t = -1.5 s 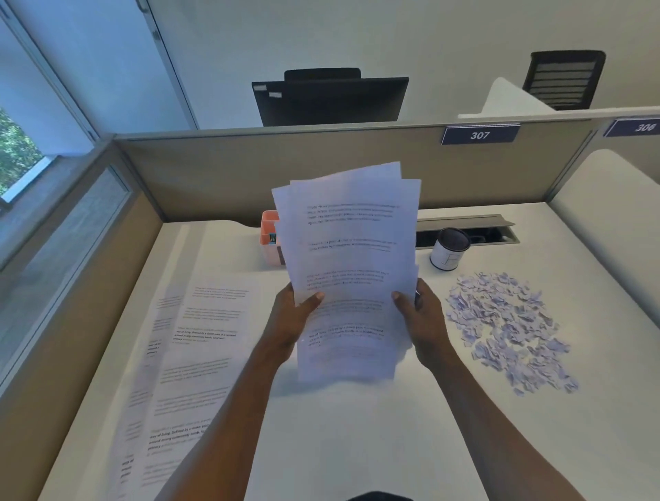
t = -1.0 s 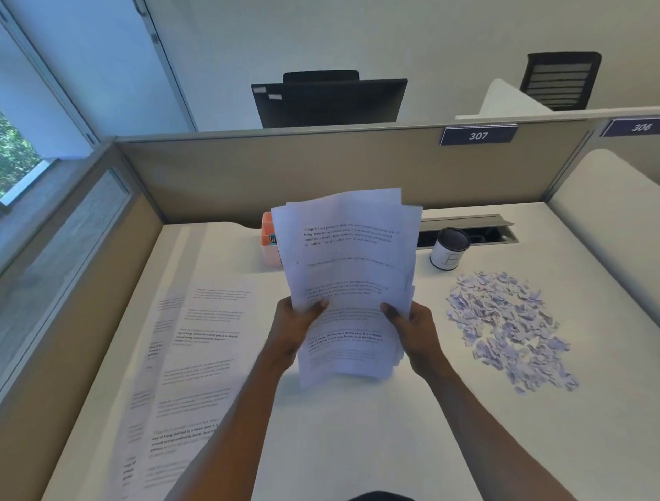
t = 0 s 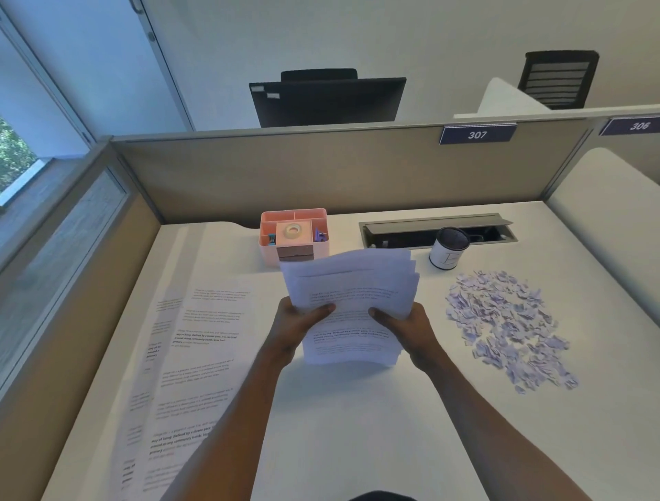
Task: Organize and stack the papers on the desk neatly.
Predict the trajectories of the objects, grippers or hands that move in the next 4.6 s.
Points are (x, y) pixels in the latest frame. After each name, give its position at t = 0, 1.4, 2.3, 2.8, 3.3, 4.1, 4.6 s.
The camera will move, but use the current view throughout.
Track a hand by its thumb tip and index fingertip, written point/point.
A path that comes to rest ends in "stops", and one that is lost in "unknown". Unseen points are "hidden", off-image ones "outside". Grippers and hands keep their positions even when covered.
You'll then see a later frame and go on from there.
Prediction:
stack of printed papers: (351, 307) (349, 323) (315, 372) (326, 374) (322, 387) (313, 394) (311, 389)
printed paper sheet: (184, 431) (184, 431) (184, 431) (192, 435) (245, 397) (304, 387) (308, 384)
printed paper sheet: (128, 441) (128, 441) (128, 441) (128, 441) (168, 432) (194, 409) (222, 391)
left hand: (336, 309)/(330, 290) (331, 341)/(327, 326) (253, 434)/(236, 406) (245, 476)/(224, 423) (273, 419)/(265, 389) (240, 389)/(216, 380) (263, 375)/(247, 358)
right hand: (371, 311)/(374, 299) (364, 336)/(368, 320) (334, 372)/(336, 361) (344, 375)/(344, 365) (326, 386)/(326, 376) (327, 380)/(325, 369) (327, 381)/(325, 368)

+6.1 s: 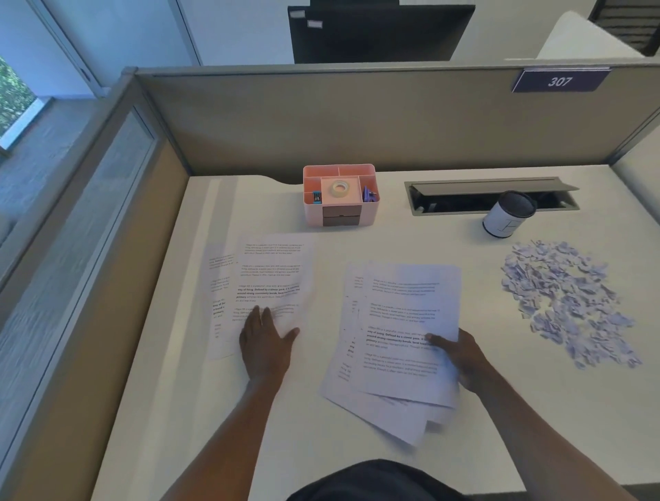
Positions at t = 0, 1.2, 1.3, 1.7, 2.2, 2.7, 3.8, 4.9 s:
stack of printed papers: (404, 336) (395, 341) (393, 343) (389, 340) (380, 324) (396, 270) (387, 283) (382, 247)
pair of printed sheets: (263, 291) (384, 332) (390, 337) (391, 332) (387, 316) hidden hidden hidden
left hand: (290, 331)/(263, 313) (383, 408)/(386, 374) (388, 409)/(389, 373) (327, 337)/(311, 313) (334, 314)/(341, 307) (349, 280)/(351, 257) (356, 280)/(353, 275) (353, 286)/(352, 273)
right hand: (425, 337)/(426, 327) (419, 324)/(416, 320) (411, 334)/(412, 324) (416, 342)/(418, 330) (420, 330)/(414, 314) (434, 295)/(431, 271) (420, 290)/(422, 269) (411, 290)/(406, 288)

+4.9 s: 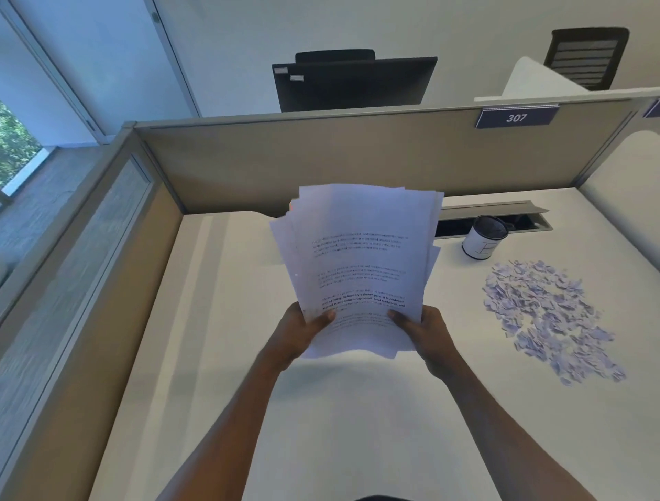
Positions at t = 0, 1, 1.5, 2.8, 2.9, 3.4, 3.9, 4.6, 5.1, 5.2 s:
stack of printed papers: (361, 274) (359, 294) (360, 304) (343, 313) (334, 309) (345, 313) (342, 305) (339, 308) (301, 335) (296, 337)
left hand: (335, 312)/(334, 300) (340, 319)/(336, 306) (340, 325)/(335, 314) (337, 311)/(334, 293) (335, 312)/(334, 295) (335, 310)/(331, 293) (321, 299)/(317, 292) (322, 329)/(320, 326) (284, 338)/(261, 327) (275, 341)/(255, 331)
right hand: (390, 313)/(385, 312) (377, 318)/(378, 310) (380, 308)/(384, 293) (362, 275)/(387, 226) (330, 294)/(350, 243) (367, 288)/(381, 234) (365, 306)/(367, 310) (355, 322)/(356, 317) (329, 331)/(342, 320) (328, 333)/(340, 324)

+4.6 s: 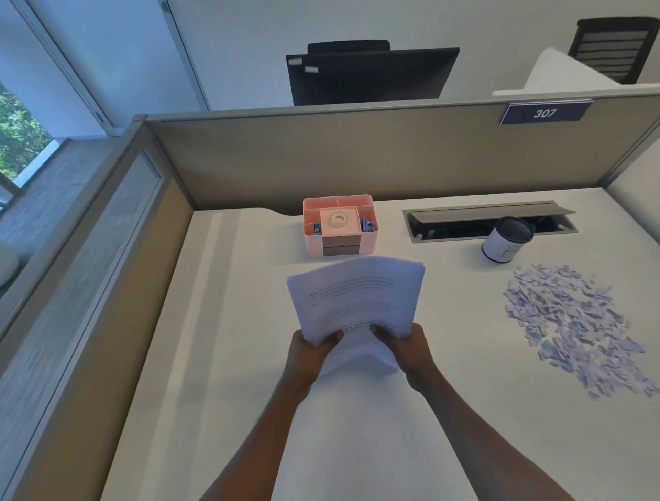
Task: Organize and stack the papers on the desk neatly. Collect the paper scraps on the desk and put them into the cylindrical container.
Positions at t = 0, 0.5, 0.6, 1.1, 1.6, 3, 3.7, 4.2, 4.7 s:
stack of printed papers: (356, 313) (314, 339) (310, 341) (288, 340) (252, 334) stops
torn paper scraps: (573, 327) (573, 327) (573, 327) (573, 327) (573, 327) (573, 327) (573, 327) (573, 327) (522, 294)
left hand: (338, 335)/(336, 331) (297, 342)/(274, 330) (288, 344)/(267, 333) (257, 338)/(243, 335) (223, 340)/(210, 334) (358, 352)/(353, 331) (480, 333)/(471, 314) (488, 332)/(475, 313) (487, 331)/(474, 312)
right hand: (373, 329)/(374, 323) (344, 336)/(357, 324) (342, 337)/(354, 328) (316, 340)/(328, 334) (282, 343)/(292, 333) (424, 344)/(420, 334) (530, 317)/(527, 305) (517, 305)/(515, 284) (535, 299)/(522, 291)

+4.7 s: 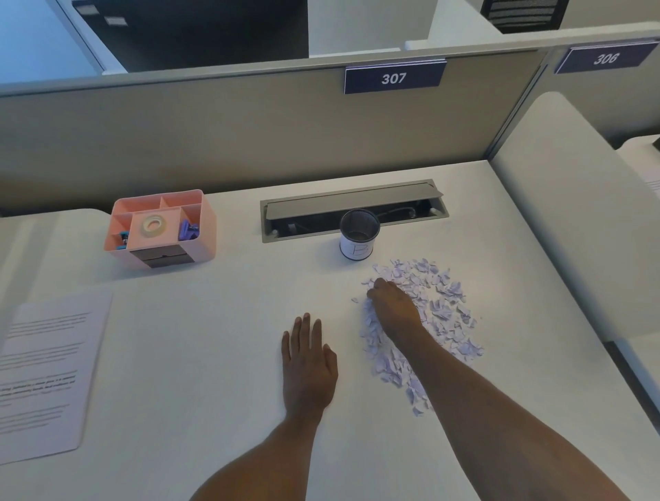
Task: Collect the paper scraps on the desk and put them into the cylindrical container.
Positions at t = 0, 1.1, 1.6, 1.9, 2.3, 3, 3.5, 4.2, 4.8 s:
torn paper scraps: (382, 292) (357, 219) (406, 337) (406, 337) (406, 337) (388, 297) (393, 289) (360, 221) (418, 340)
right hand: (381, 304)/(372, 294) (358, 223)/(356, 214) (388, 226)/(385, 222) (406, 268)/(400, 254) (401, 274)/(395, 262) (372, 296)/(370, 284) (397, 291)/(391, 295) (363, 218)/(362, 216) (421, 250)/(419, 243)

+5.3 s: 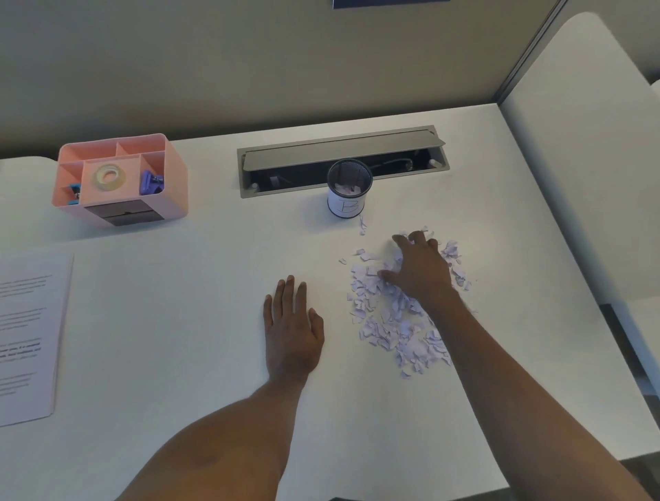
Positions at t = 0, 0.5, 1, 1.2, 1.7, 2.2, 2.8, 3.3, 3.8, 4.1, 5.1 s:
torn paper scraps: (402, 279) (399, 253) (356, 170) (350, 170) (399, 305) (399, 305) (384, 284) (385, 258) (348, 172) (400, 314) (400, 314)
right hand: (383, 272)/(398, 241) (405, 252)/(400, 255) (359, 164)/(353, 164) (354, 176)/(350, 174) (377, 224)/(369, 216) (393, 242)/(386, 236) (365, 283)/(375, 254) (391, 252)/(384, 252) (348, 173)/(346, 171) (362, 177)/(357, 173) (426, 284)/(415, 286)

